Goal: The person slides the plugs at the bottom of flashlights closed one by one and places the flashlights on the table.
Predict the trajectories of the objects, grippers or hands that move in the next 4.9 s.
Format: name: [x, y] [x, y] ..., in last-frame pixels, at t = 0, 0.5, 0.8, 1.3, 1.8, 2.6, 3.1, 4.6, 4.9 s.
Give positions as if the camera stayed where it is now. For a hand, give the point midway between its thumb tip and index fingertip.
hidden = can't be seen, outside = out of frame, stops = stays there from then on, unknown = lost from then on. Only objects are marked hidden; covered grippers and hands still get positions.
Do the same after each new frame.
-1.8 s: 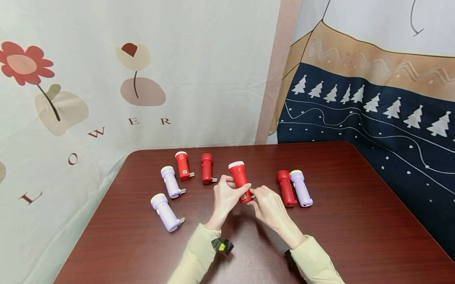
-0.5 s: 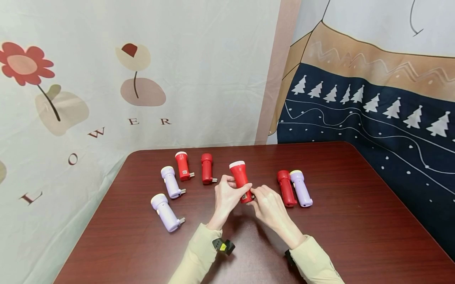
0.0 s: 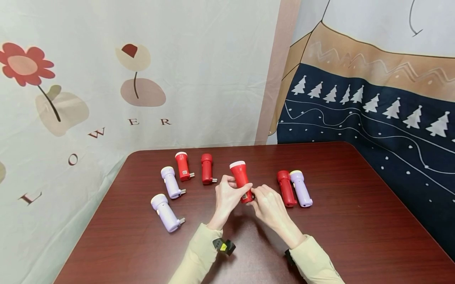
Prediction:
red flashlight with white rim: [242, 181] [242, 182] [242, 182] [242, 182] [242, 184] [257, 189] [271, 188] [274, 186] [274, 186]
left hand: [237, 183] [237, 183] [237, 183] [237, 183] [238, 185] [252, 191] [264, 188] [251, 176] [223, 161]
right hand: [245, 196] [244, 197] [244, 197] [244, 197] [245, 201] [294, 185] [295, 189] stops

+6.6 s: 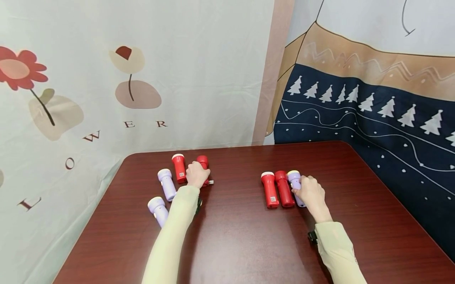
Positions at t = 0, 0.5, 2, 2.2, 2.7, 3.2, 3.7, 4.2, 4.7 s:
all-red flashlight: [204, 169] [207, 169] [228, 176] [231, 176] [234, 178] stops
left hand: [196, 170] [200, 168] [222, 173] [225, 173] [229, 175] [230, 175] stops
right hand: [291, 187] [292, 185] [250, 190] [245, 193] [238, 197] stops

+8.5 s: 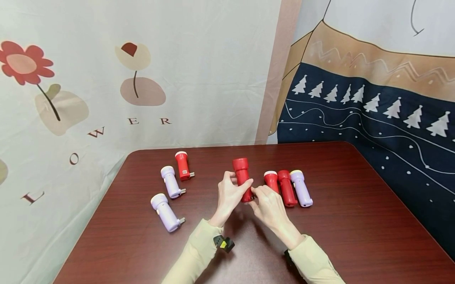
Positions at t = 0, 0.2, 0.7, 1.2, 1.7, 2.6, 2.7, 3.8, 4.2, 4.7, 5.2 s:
all-red flashlight: [243, 180] [243, 180] [244, 180] [244, 181] [248, 185] [257, 189] stops
left hand: [238, 178] [238, 179] [239, 179] [239, 180] [242, 182] [253, 187] [253, 187] [255, 187] [250, 187] [233, 181] [194, 186]
right hand: [244, 196] [244, 196] [244, 198] [244, 200] [249, 198] [280, 189] stops

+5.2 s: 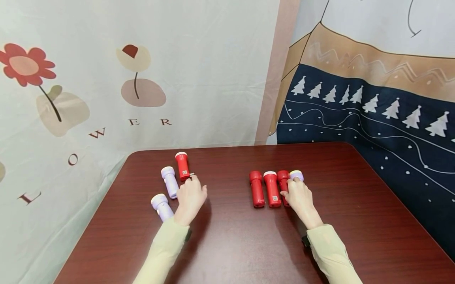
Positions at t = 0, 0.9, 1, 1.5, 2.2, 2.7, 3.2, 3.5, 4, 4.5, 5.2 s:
lavender flashlight: [164, 210] [166, 213] [167, 212] [168, 212] [172, 208] [188, 199] [210, 192] [222, 189] [236, 185] [240, 184] [243, 184]
left hand: [194, 186] [160, 210] [159, 210] [162, 212] [166, 206] [181, 198] [204, 192] [216, 189] [230, 185] [235, 183] [237, 183]
right hand: [279, 190] [279, 190] [279, 190] [279, 190] [279, 190] [279, 190] [276, 186] [271, 184] [255, 188] [242, 198] [243, 198]

